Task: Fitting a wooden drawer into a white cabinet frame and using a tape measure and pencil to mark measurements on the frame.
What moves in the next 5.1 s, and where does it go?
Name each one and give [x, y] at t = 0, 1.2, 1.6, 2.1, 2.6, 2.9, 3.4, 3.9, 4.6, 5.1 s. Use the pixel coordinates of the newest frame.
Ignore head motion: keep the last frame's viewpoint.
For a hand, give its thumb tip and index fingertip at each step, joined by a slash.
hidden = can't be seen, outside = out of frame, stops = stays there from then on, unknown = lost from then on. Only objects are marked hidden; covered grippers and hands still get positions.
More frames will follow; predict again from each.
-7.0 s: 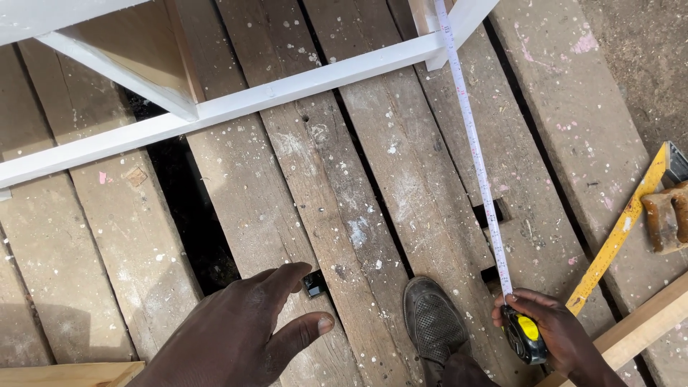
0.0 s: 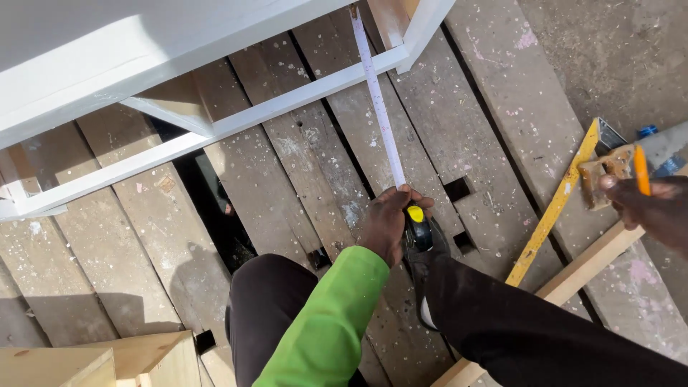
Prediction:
black and yellow tape measure: [418, 227] [467, 219] [472, 206] [471, 200] [472, 198] [472, 198] [470, 196] [470, 199] stops
orange pen with blue end: [642, 171] [439, 70] [457, 115] [469, 131] [479, 132] [469, 128] [447, 119] [447, 78] [410, 76] [406, 70]
left hand: [406, 185]/[418, 198] [447, 191]/[459, 198] [452, 181]/[465, 185] [452, 170]/[465, 179] [454, 167]/[466, 174] [452, 169]/[466, 174] [451, 168]/[452, 183] [451, 171]/[450, 186] stops
right hand: [553, 165]/[574, 206] [440, 80]/[429, 99] [464, 110]/[441, 129] [479, 132]/[455, 150] [487, 136]/[463, 153] [477, 136]/[459, 148] [443, 109]/[438, 94] [434, 76]/[434, 72] [401, 75]/[398, 64] [398, 71]/[396, 58]

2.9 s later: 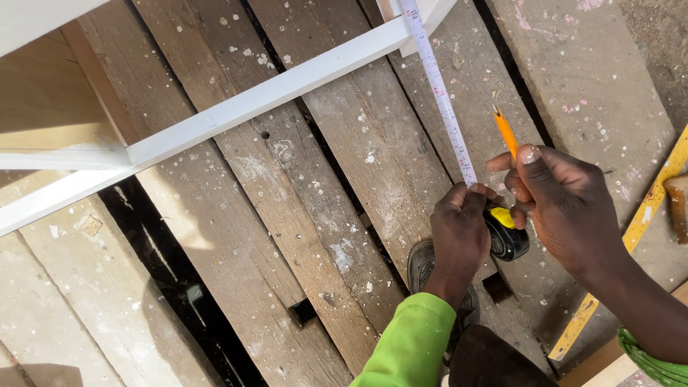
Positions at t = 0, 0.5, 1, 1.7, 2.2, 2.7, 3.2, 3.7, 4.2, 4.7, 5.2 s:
orange pen with blue end: [507, 135] [475, 123] [474, 56] [413, 54] [406, 43] stops
left hand: [475, 189]/[496, 197] [473, 187]/[476, 209] [472, 190]/[472, 212] [472, 192]/[481, 206] [472, 194]/[476, 212] [476, 191]/[483, 205] [478, 195]/[485, 202] [478, 192]/[488, 195] [477, 192]/[486, 198] [478, 192]/[486, 197] [479, 197]/[480, 205]
right hand: [524, 150]/[490, 164] [468, 108]/[459, 82] [453, 53]/[451, 46] [398, 52]/[393, 35] [394, 47]/[390, 25] [390, 44]/[391, 26] [389, 39]/[390, 23] [390, 38]/[391, 22] [388, 32]/[395, 19] [387, 33]/[395, 18] [387, 38]/[391, 21]

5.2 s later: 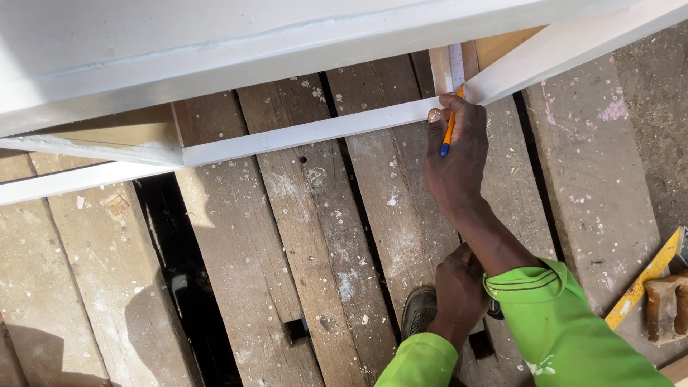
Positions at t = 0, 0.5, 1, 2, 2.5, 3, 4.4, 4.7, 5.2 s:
black and yellow tape measure: [495, 309] [495, 310] [456, 94] [490, 295] outside [407, 348] outside outside [449, 355]
orange pen with blue end: [451, 123] [452, 123] [446, 142] [482, 173] [459, 277] [478, 275] [530, 372] [550, 360] [446, 265]
left hand: [482, 263]/[482, 271] [481, 265]/[478, 273] [477, 270]/[464, 283] [472, 251]/[484, 264] [386, 368]/outside outside [362, 370]/[366, 384] [351, 366]/[362, 376] [430, 300]/[443, 312]
right hand: [436, 115]/[442, 100] [436, 115]/[444, 100] [431, 138]/[437, 118] [452, 163]/[453, 165] [438, 264]/[416, 260] [468, 257]/[445, 270] [478, 365]/[467, 360] [512, 353]/[497, 345] [415, 280]/[414, 283]

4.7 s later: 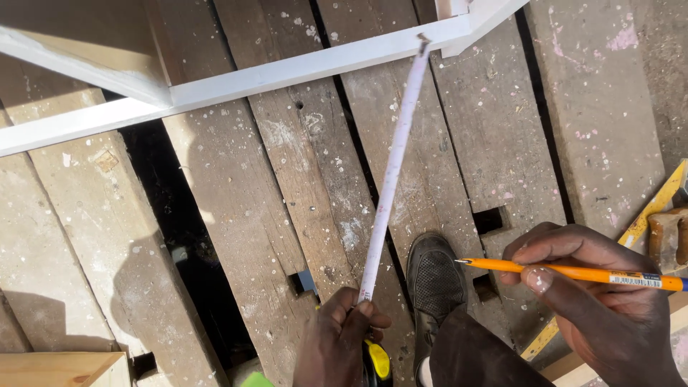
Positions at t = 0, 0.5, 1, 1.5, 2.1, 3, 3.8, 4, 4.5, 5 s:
black and yellow tape measure: [376, 363] [465, 289] [531, 262] [521, 240] [525, 225] [523, 224] [526, 223] [526, 223] [419, 270] [300, 382]
orange pen with blue end: [575, 273] [459, 204] [519, 84] [521, 92] [521, 78] [519, 86] [521, 92] [521, 92] [446, 161] [452, 240]
left hand: [367, 304]/[378, 314] [445, 237]/[457, 248] [502, 220]/[521, 228] [492, 197]/[505, 210] [499, 184]/[515, 191] [493, 183]/[509, 190] [496, 183]/[500, 200] [496, 183]/[501, 197] [403, 219]/[411, 232] [325, 317]/[326, 343]
right hand: [535, 270]/[519, 266] [428, 220]/[426, 225] [480, 96]/[474, 97] [487, 108]/[488, 118] [492, 100]/[492, 110] [483, 96]/[485, 104] [484, 94]/[489, 100] [484, 94]/[489, 98] [415, 177]/[411, 181] [410, 248]/[407, 264]

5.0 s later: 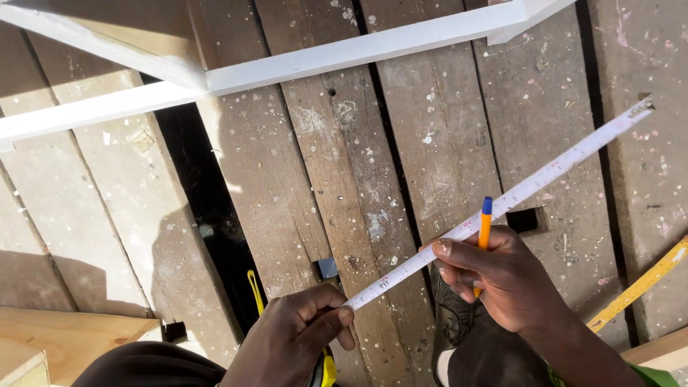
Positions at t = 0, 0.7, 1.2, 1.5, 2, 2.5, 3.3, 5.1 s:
black and yellow tape measure: [324, 371] [352, 381] outside outside outside outside outside [370, 321]
orange pen with blue end: [484, 242] [532, 273] [534, 311] [537, 327] [526, 336] [523, 337] [521, 328] hidden
left hand: [349, 310]/[350, 335] [388, 308]/[393, 326] [389, 311]/[403, 317] [381, 312]/[405, 315] [390, 312]/[419, 315] [388, 313]/[418, 319] [385, 311]/[418, 318] [395, 258]/[405, 282]
right hand: [438, 247]/[434, 262] [489, 272]/[473, 279] [500, 305]/[470, 335] [554, 335]/[494, 302] [459, 320]/[454, 312] [456, 322]/[449, 311] [454, 311]/[447, 306] unknown

